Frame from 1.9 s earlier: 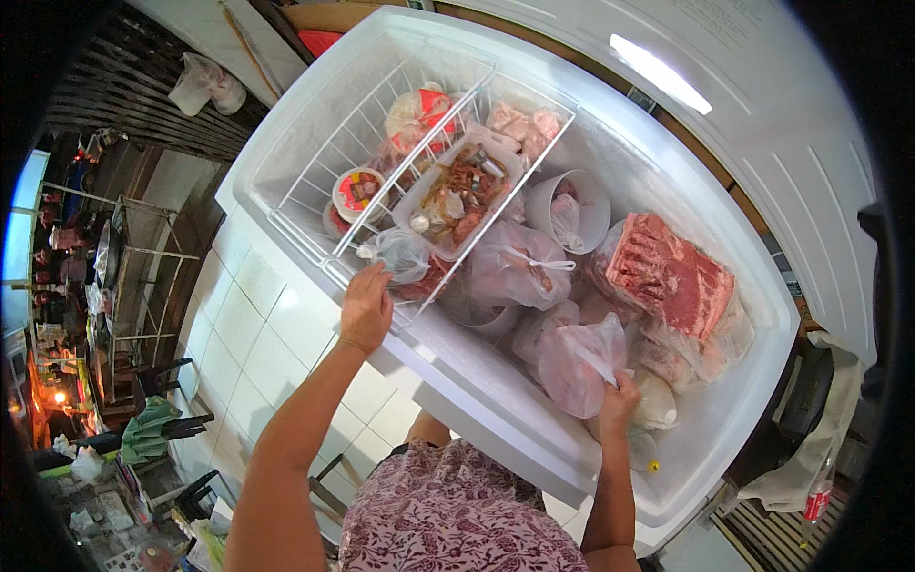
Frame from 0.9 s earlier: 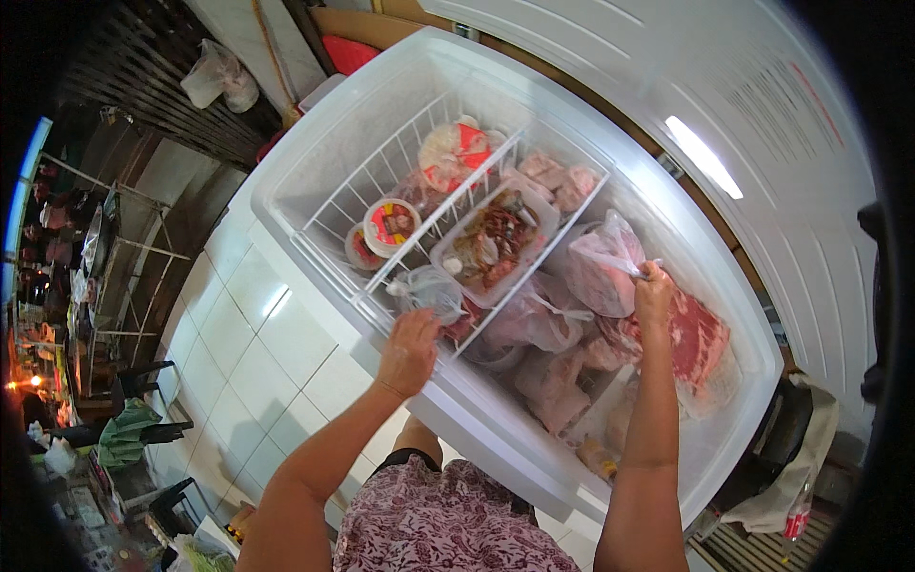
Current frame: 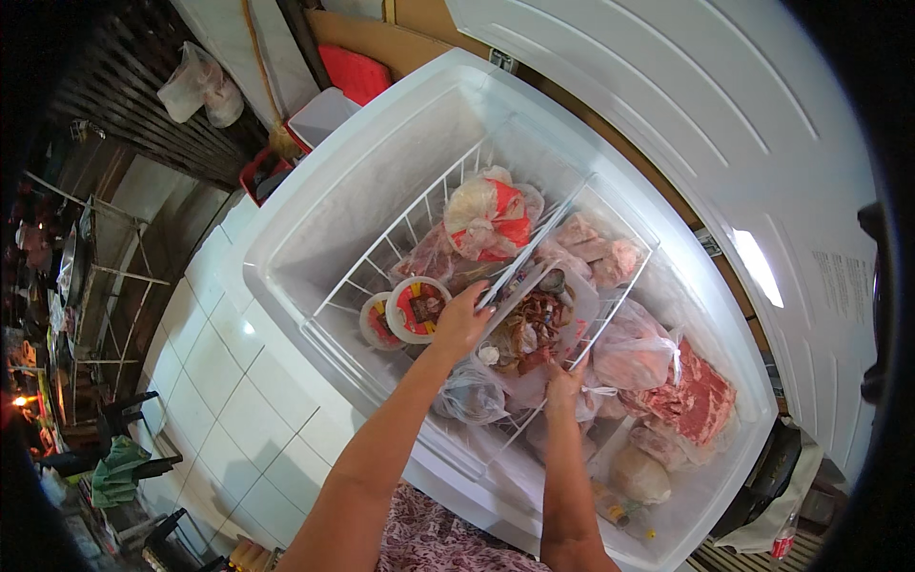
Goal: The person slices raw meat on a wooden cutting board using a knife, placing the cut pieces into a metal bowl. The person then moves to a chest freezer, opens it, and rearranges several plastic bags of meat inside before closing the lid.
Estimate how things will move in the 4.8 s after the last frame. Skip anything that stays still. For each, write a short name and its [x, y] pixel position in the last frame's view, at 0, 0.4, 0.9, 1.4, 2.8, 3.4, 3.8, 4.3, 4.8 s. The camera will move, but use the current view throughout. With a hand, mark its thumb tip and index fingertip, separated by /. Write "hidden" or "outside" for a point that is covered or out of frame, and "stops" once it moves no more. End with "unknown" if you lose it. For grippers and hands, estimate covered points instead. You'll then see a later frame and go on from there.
white wire basket with round lidded cups: [436, 265] [436, 265] [436, 265] [436, 265] [441, 266] [448, 251] [427, 234] [441, 245] [428, 234]
left hand: [488, 309]/[483, 282] [486, 305]/[482, 276] [485, 303]/[480, 275] [479, 300]/[471, 270] [392, 324]/[377, 283] [415, 219]/[412, 208] [384, 214]/[377, 189] [346, 250]/[343, 197] [401, 305]/[412, 253]
right hand: [546, 358]/[581, 337] [554, 381]/[581, 343] [563, 355]/[581, 331] [563, 359]/[584, 329] [572, 348]/[596, 321] [468, 325]/[476, 324] [438, 303]/[451, 303] [453, 281]/[491, 268] [450, 276]/[475, 262]

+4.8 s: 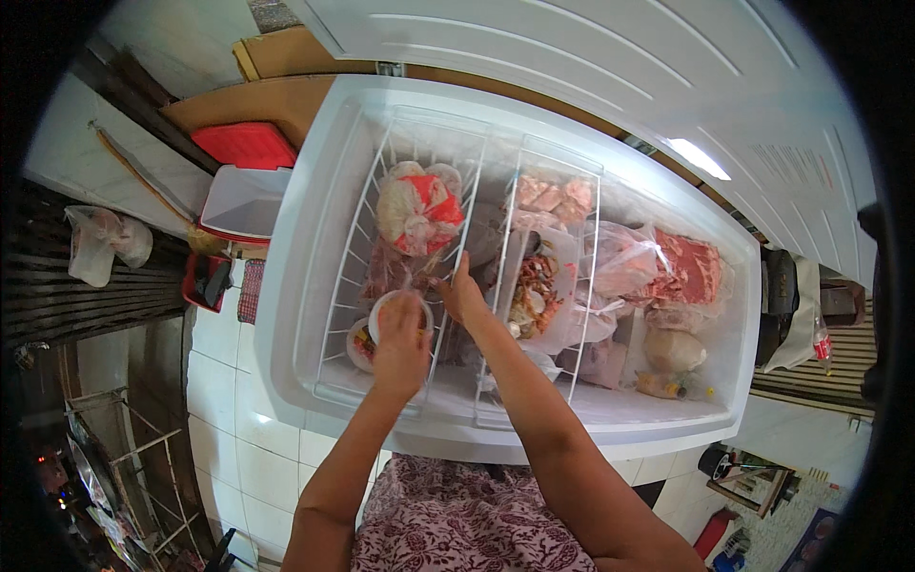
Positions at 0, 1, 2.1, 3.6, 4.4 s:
white wire basket with a tray and meat: [540, 283] [522, 279] [511, 289] stops
left hand: [428, 337]/[415, 291] [503, 326]/[485, 283] [410, 388]/[399, 355] [423, 404]/[411, 375] [409, 409]/[402, 380]
right hand: [443, 285]/[455, 260] [558, 261]/[561, 249] [542, 329]/[544, 319] [586, 360]/[589, 329] [603, 350]/[600, 338]

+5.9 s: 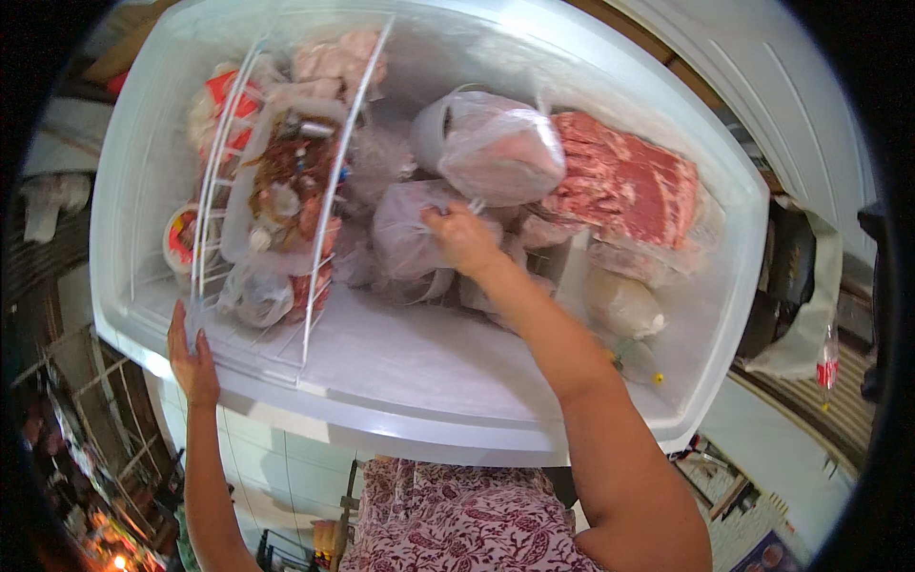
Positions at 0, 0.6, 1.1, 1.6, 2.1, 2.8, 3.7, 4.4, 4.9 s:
large knotted white bag of meat: [422, 229] [430, 228] [430, 228] [413, 232] [425, 264] [365, 215] [176, 129] [171, 136] [159, 158]
left hand: [198, 334]/[178, 303] [203, 331]/[182, 301] [202, 333]/[181, 302] [211, 331]/[184, 299] [207, 330]/[183, 297] [220, 321]/[197, 291] [236, 326]/[210, 292] [230, 323]/[209, 294] [212, 326]/[198, 300]
right hand: [441, 236]/[427, 219] [507, 187]/[547, 132] [503, 157]/[494, 109] [440, 233]/[430, 199] [450, 274]/[441, 251] [430, 107]/[440, 20] [98, 97]/[100, 82] [92, 194]/[79, 174] [463, 332]/[452, 322]

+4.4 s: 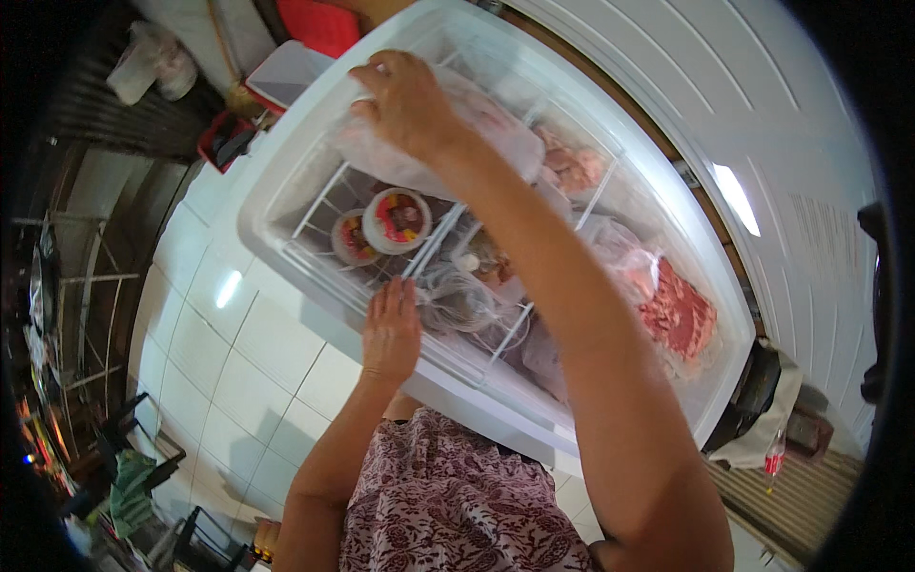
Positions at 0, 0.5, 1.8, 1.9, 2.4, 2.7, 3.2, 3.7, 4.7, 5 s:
red-printed plastic bag of meat: [543, 357] [543, 357] [559, 353] [558, 353] [555, 351] [557, 350] [554, 351] [566, 358] [594, 151] [579, 134]
left hand: [414, 313]/[408, 279] [388, 307]/[392, 280] [367, 309]/[370, 279] [367, 308]/[369, 279] [361, 303]/[367, 275] [359, 305]/[365, 275] [368, 304]/[370, 277] [374, 305]/[374, 279] [400, 308]/[396, 282] [403, 313]/[398, 284]
right hand: [360, 111]/[359, 78] [560, 379]/[555, 370] [564, 359]/[576, 335] [565, 356]/[578, 335] [567, 351]/[571, 345] [556, 356]/[564, 345] [552, 364]/[561, 355] [563, 353]/[565, 355] [630, 122]/[627, 113] [601, 99]/[601, 87]

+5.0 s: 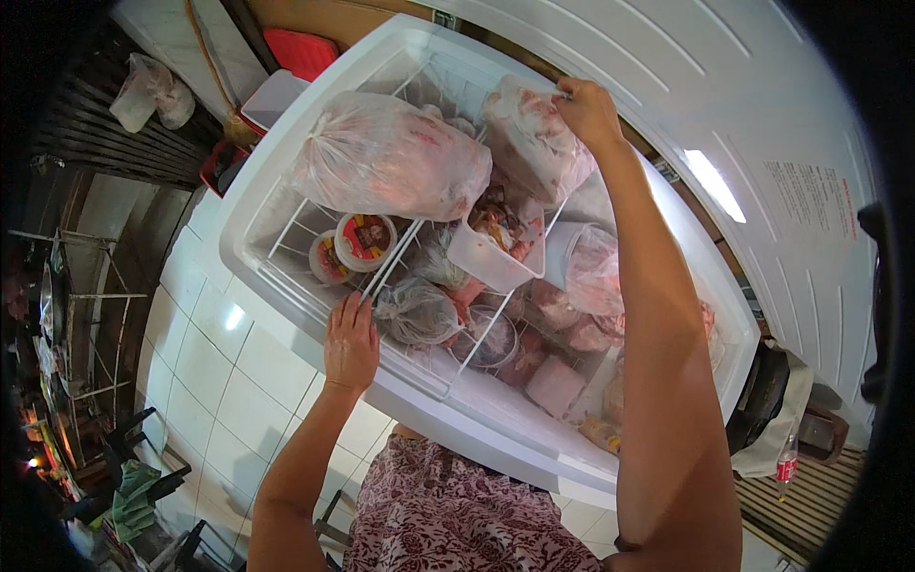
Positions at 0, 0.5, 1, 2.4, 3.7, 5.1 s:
red-printed plastic bag of meat: [538, 139] [557, 188] [557, 188] hidden hidden hidden
round white tub with a knotted bag inside: [486, 339] [486, 339] [487, 335] [485, 334] [486, 337] [526, 365]
left hand: [372, 327]/[366, 300] [346, 317]/[347, 290] [323, 319]/[323, 294] [314, 322]/[312, 296] [304, 322]/[304, 295] [508, 340]/[496, 349]
right hand: [556, 98]/[556, 87] [589, 251]/[587, 243] [496, 359]/[499, 356] [496, 326]/[500, 312] [505, 342]/[505, 331] [542, 379]/[540, 360]

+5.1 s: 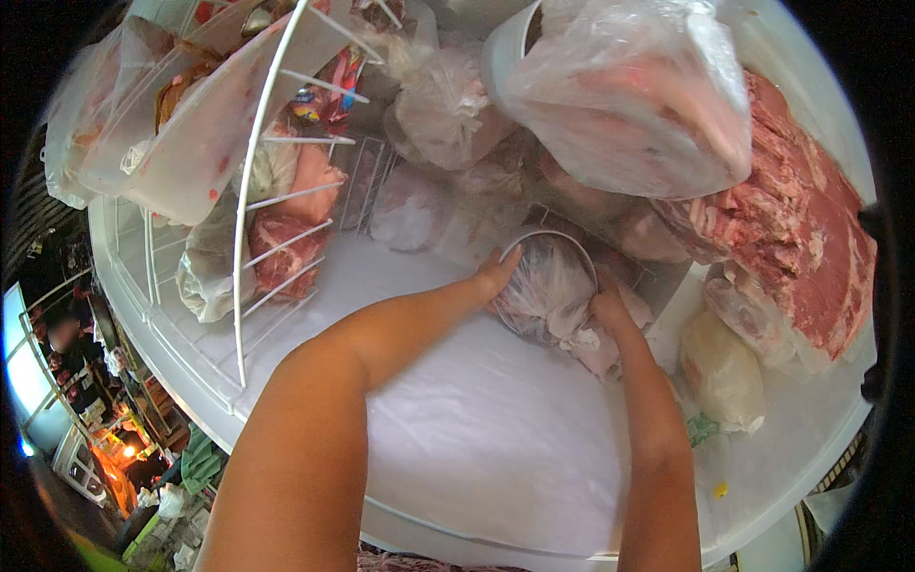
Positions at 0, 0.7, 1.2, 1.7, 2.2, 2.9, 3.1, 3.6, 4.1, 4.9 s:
round white tub with a knotted bag inside: [546, 286] [528, 283] [433, 243] [392, 215] [398, 217] [398, 199] [403, 192] [405, 193] [417, 209] [417, 209]
left hand: [516, 244]/[511, 255] [491, 235]/[488, 242] [387, 198]/[378, 215] [389, 191]/[342, 177] [416, 203]/[382, 163] [408, 185]/[383, 142] [400, 170]/[371, 136] [414, 177]/[390, 138] [477, 296]/[490, 253] [287, 447]/[244, 375]
right hand: [590, 301]/[589, 268] [580, 257]/[551, 261] [485, 221]/[462, 228] [444, 201]/[426, 212] [452, 204]/[449, 212] [413, 209]/[425, 229] [403, 197]/[427, 218] [450, 256]/[462, 242] [622, 304]/[644, 292] [615, 345]/[626, 333]

